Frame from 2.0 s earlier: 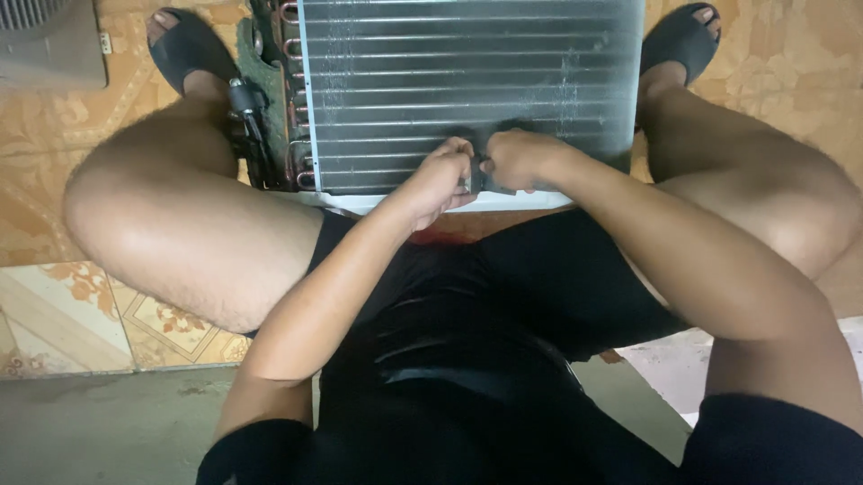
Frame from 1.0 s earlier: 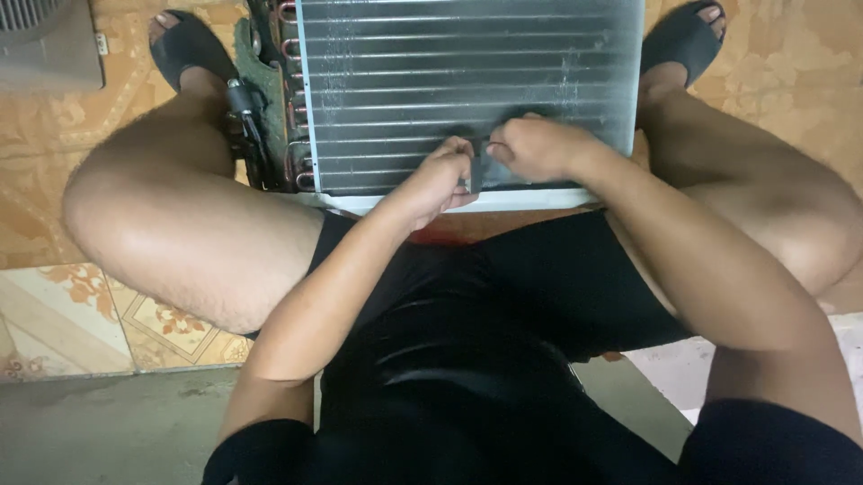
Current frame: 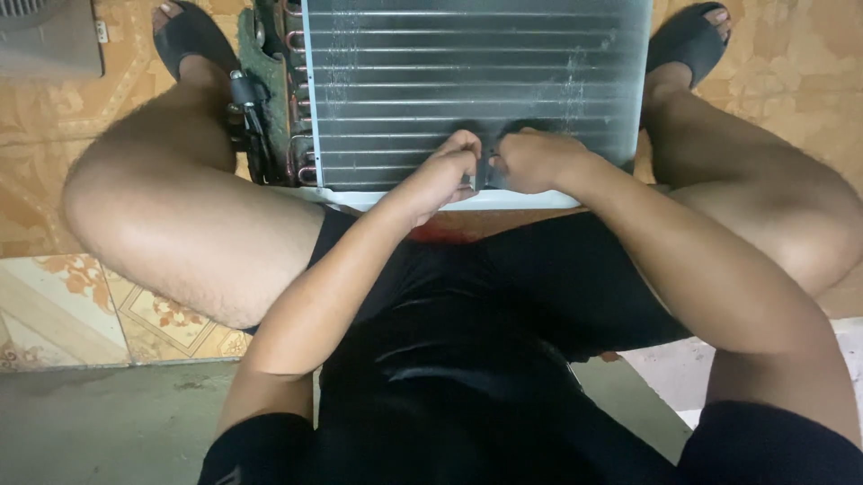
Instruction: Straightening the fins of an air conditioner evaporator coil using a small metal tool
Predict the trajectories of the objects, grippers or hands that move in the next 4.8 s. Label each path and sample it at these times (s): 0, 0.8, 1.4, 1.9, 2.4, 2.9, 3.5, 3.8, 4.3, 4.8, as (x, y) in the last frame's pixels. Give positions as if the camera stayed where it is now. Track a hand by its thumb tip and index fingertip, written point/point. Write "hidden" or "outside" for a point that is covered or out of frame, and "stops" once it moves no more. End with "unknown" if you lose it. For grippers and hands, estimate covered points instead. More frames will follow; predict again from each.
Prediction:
right hand: (511, 172)/(515, 179) (509, 170)/(506, 178) (508, 154)/(519, 166) (502, 159)/(508, 163) (500, 161)/(511, 172) (496, 160)/(509, 175) (497, 157)/(506, 174) (500, 162)/(511, 177) stops

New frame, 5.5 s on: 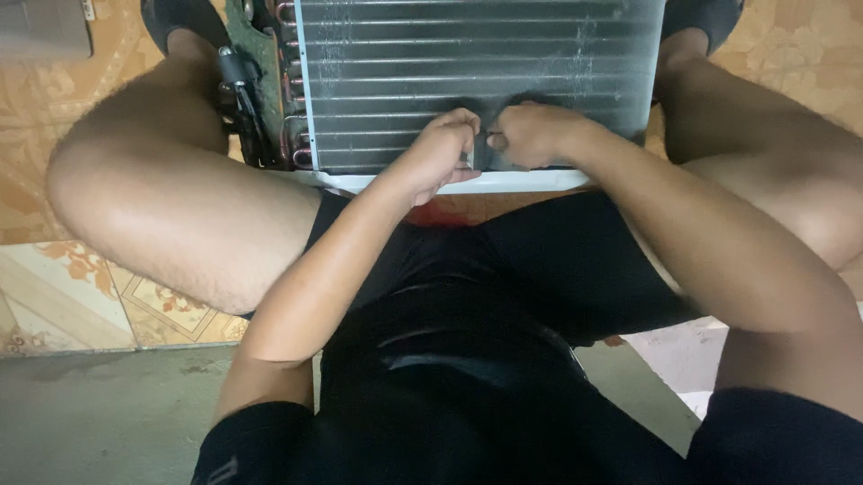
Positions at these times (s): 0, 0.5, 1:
right hand: (512, 151)/(515, 160) (496, 141)/(511, 162) (490, 145)/(506, 163)

